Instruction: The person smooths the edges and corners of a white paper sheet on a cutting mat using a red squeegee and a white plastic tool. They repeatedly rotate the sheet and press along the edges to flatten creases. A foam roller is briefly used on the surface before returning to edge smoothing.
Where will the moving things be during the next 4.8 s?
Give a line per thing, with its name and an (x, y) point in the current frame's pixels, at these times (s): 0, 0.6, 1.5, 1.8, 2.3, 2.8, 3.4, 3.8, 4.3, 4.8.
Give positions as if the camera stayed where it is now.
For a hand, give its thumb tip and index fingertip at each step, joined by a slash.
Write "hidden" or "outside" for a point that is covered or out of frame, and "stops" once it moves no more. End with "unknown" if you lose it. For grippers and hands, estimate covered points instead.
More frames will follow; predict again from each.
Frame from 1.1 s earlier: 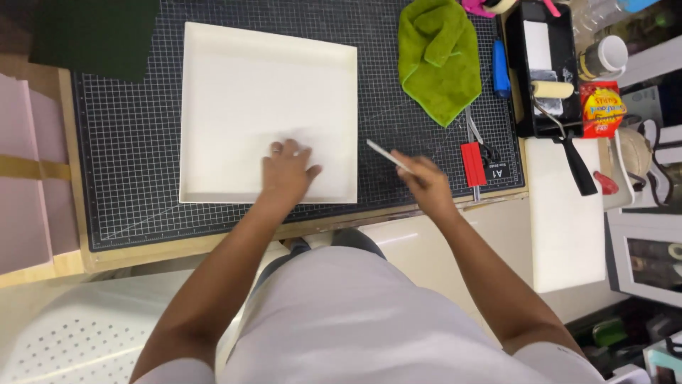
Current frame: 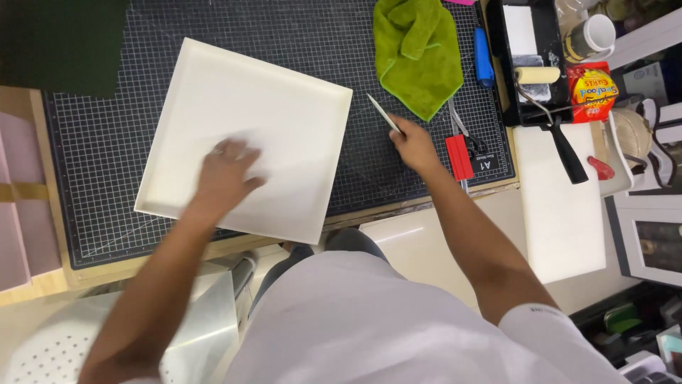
white square paper tray: (248, 142) (234, 127) (234, 120) (231, 123) (232, 121) (255, 156) stops
white plastic bone folder: (391, 123) (385, 93) (373, 128) (375, 137) (367, 137) (380, 132) (340, 77) (339, 66) (346, 49) (388, 68)
left hand: (261, 180)/(258, 152) (317, 181)/(326, 161) (322, 175)/(327, 156) (320, 174)/(325, 155) (320, 175)/(326, 156) (308, 232)/(315, 209) (311, 162)/(303, 126) (313, 162)/(302, 127) (312, 162)/(302, 128) (321, 228)/(310, 203)
right hand: (390, 130)/(387, 114) (387, 104)/(382, 83) (373, 141)/(375, 118) (371, 143)/(372, 120) (364, 152)/(372, 129) (382, 143)/(384, 119) (344, 87)/(335, 63) (347, 75)/(330, 56) (354, 58)/(340, 35) (392, 84)/(395, 54)

